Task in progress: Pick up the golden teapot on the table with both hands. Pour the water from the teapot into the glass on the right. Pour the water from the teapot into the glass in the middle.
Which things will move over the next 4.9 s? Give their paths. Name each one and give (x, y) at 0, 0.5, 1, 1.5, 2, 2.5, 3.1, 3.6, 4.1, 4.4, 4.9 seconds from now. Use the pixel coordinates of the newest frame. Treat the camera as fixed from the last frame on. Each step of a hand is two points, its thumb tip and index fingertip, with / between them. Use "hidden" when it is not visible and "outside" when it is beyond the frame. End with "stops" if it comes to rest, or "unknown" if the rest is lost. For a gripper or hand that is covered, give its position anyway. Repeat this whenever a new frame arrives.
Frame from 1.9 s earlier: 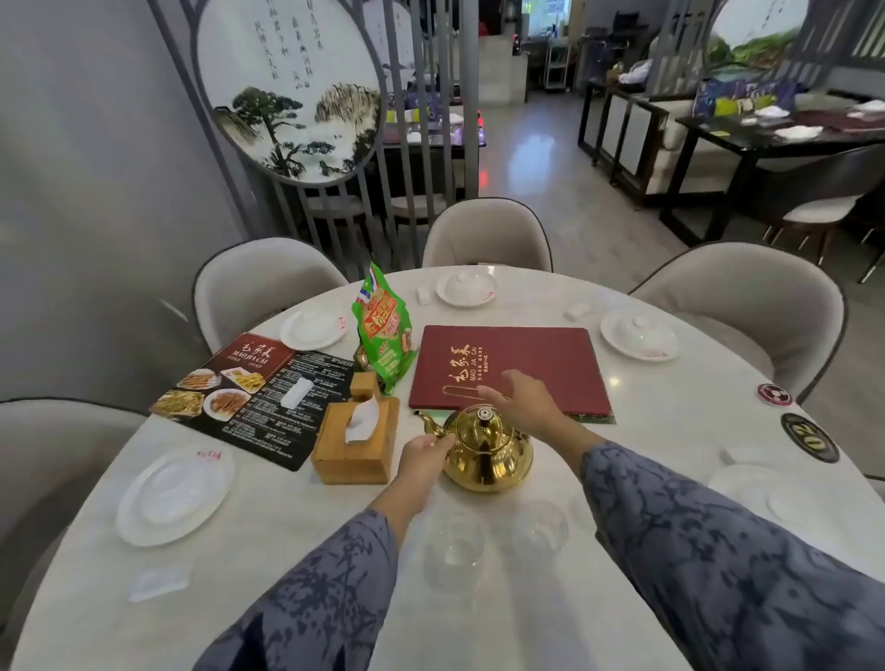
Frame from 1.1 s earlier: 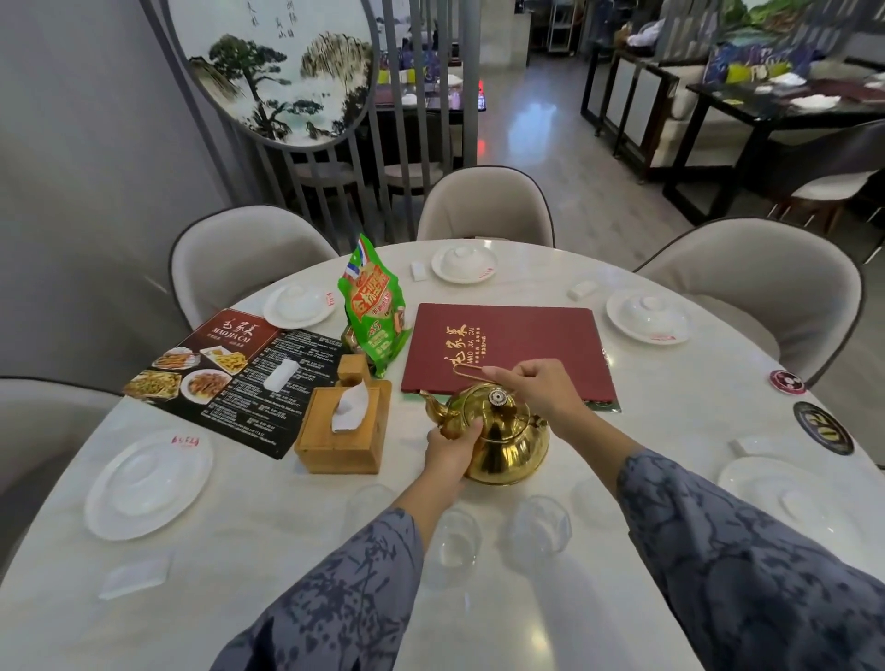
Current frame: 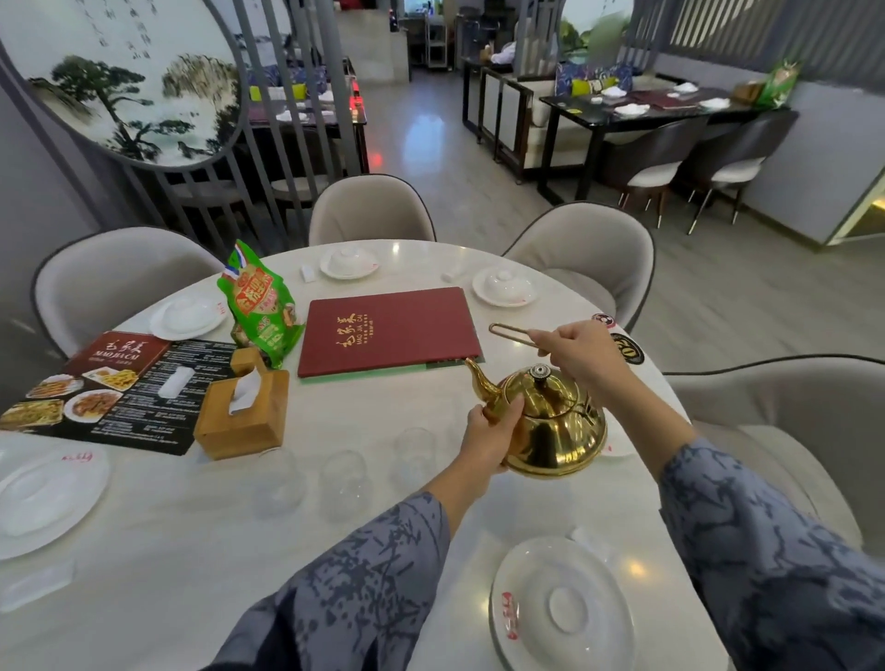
golden teapot: (549, 422) (556, 442) (560, 443) (559, 435) (563, 429) (569, 423) (571, 420) (565, 429) (560, 442) (544, 458) (511, 483)
left hand: (517, 395)/(493, 407) (531, 418)/(512, 432) (540, 416)/(528, 436) (541, 410)/(529, 429) (547, 404)/(537, 423) (554, 398)/(546, 414) (556, 395)/(547, 411) (547, 405)/(536, 422) (537, 411)/(511, 424) (521, 429)/(499, 444) (483, 455)/(482, 475)
right hand: (532, 329)/(538, 358) (522, 357)/(526, 379) (514, 360)/(524, 373) (505, 351)/(520, 361) (513, 346)/(526, 353) (521, 342)/(529, 347) (522, 341)/(527, 344) (518, 347)/(531, 356) (529, 352)/(532, 376) (501, 365)/(509, 387) (448, 396)/(461, 402)

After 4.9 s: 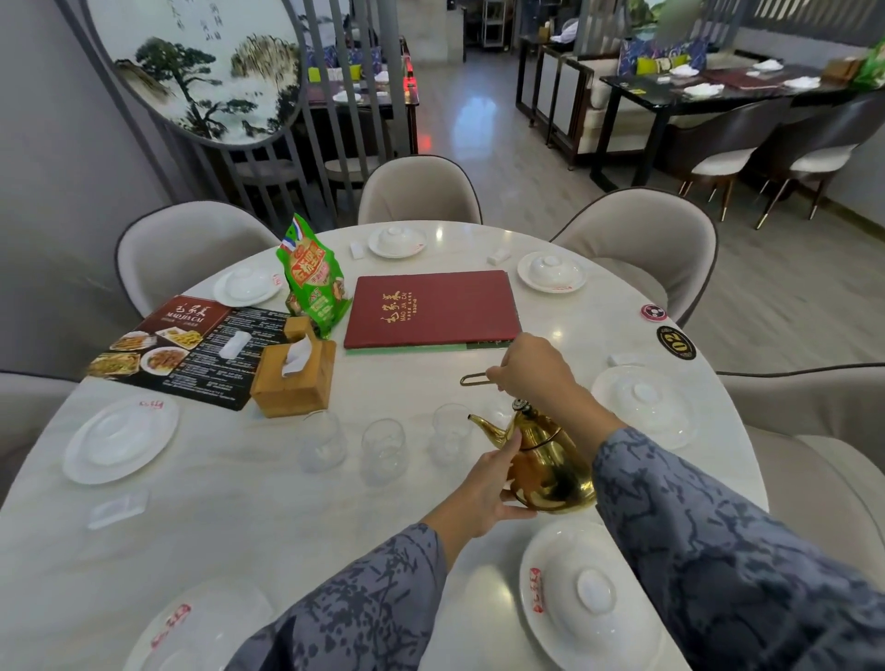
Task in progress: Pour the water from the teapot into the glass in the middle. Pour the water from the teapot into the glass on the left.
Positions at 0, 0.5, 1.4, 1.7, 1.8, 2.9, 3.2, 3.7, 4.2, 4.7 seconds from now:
golden teapot: (548, 461) (542, 449) (550, 436) (552, 437) (553, 438) (536, 459) (522, 457) (466, 471) (460, 466) (459, 457)
left hand: (521, 431)/(518, 451) (520, 420)/(519, 441) (531, 405)/(525, 424) (533, 406)/(528, 426) (534, 407)/(529, 426) (514, 427)/(495, 445) (498, 428)/(478, 446) (445, 442)/(443, 464) (435, 438)/(439, 457) (435, 429)/(441, 450)
right hand: (490, 371)/(503, 378) (491, 359)/(496, 361) (490, 350)/(493, 347) (493, 351)/(496, 348) (495, 351)/(496, 348) (501, 367)/(508, 388) (474, 361)/(485, 382) (409, 378)/(419, 389) (392, 380)/(405, 385) (390, 371)/(400, 366)

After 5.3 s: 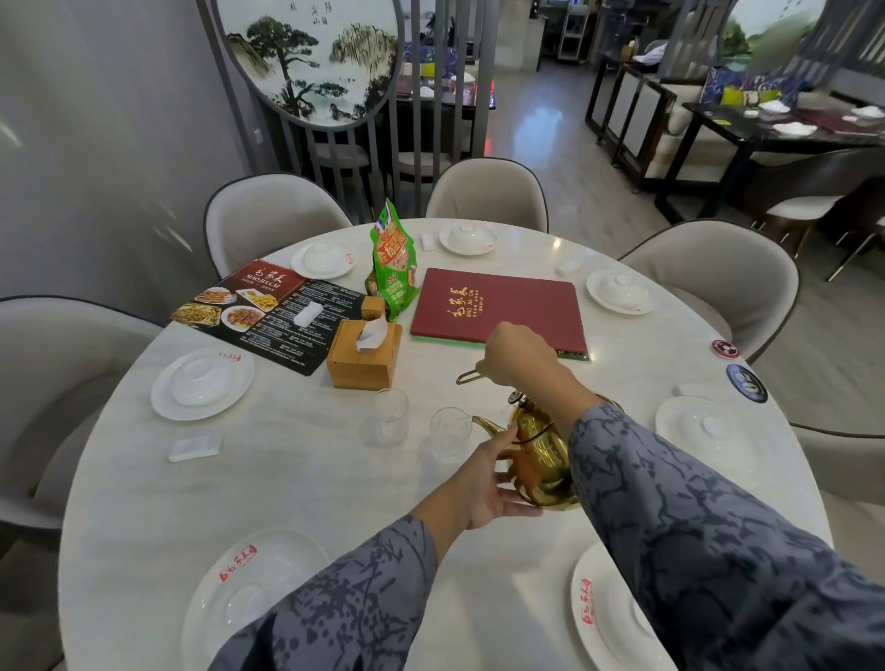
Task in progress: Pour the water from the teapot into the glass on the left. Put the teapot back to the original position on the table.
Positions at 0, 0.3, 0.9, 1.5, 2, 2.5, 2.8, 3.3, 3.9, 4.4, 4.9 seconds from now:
golden teapot: (543, 455) (543, 457) (537, 460) (533, 483) (510, 448) (468, 429) (465, 421) (462, 415) (464, 414) stops
left hand: (525, 425)/(519, 449) (523, 426)/(518, 448) (516, 429)/(511, 450) (510, 446)/(492, 461) (483, 418)/(466, 439) (441, 399)/(442, 425) (439, 391)/(444, 416) (439, 388)/(442, 413) (445, 389)/(447, 413) stops
right hand: (487, 362)/(496, 363) (488, 364)/(497, 365) (486, 367)/(494, 370) (498, 381)/(497, 394) (472, 345)/(459, 351) (417, 334)/(411, 342) (416, 331)/(411, 335) (414, 329)/(412, 332) (420, 326)/(415, 327) (420, 328)/(412, 327) (419, 320)/(412, 319)

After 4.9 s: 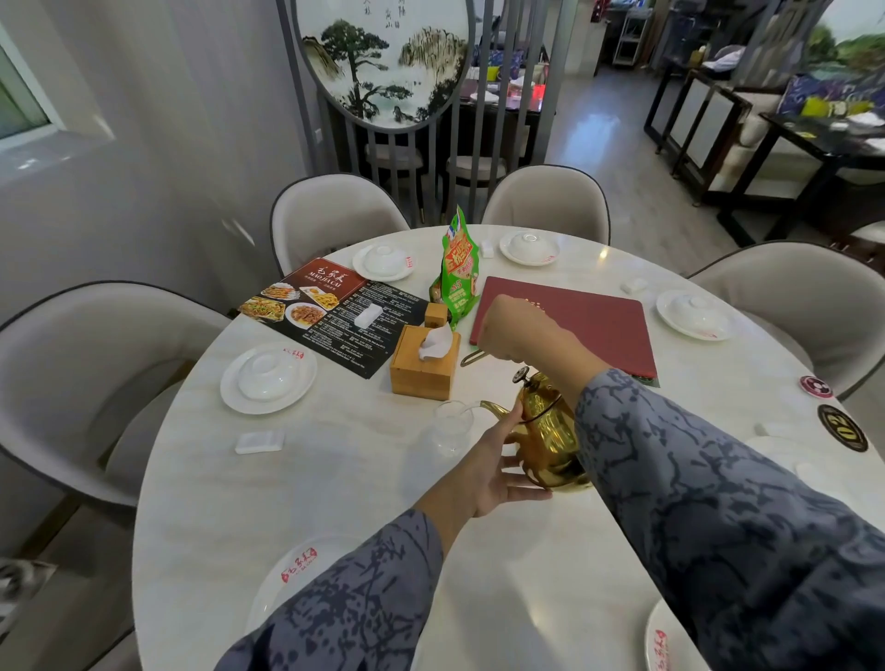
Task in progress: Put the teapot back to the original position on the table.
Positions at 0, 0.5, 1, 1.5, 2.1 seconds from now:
golden teapot: (550, 436) (553, 451) (560, 410) (558, 365) (556, 385)
left hand: (529, 408)/(526, 431) (528, 419)/(514, 437) (536, 382)/(498, 392) (551, 348)/(498, 356) (556, 364)/(519, 383)
right hand: (505, 338)/(500, 338) (511, 348)/(496, 358) (531, 312)/(562, 347) (558, 291)/(573, 319) (556, 326)/(570, 349)

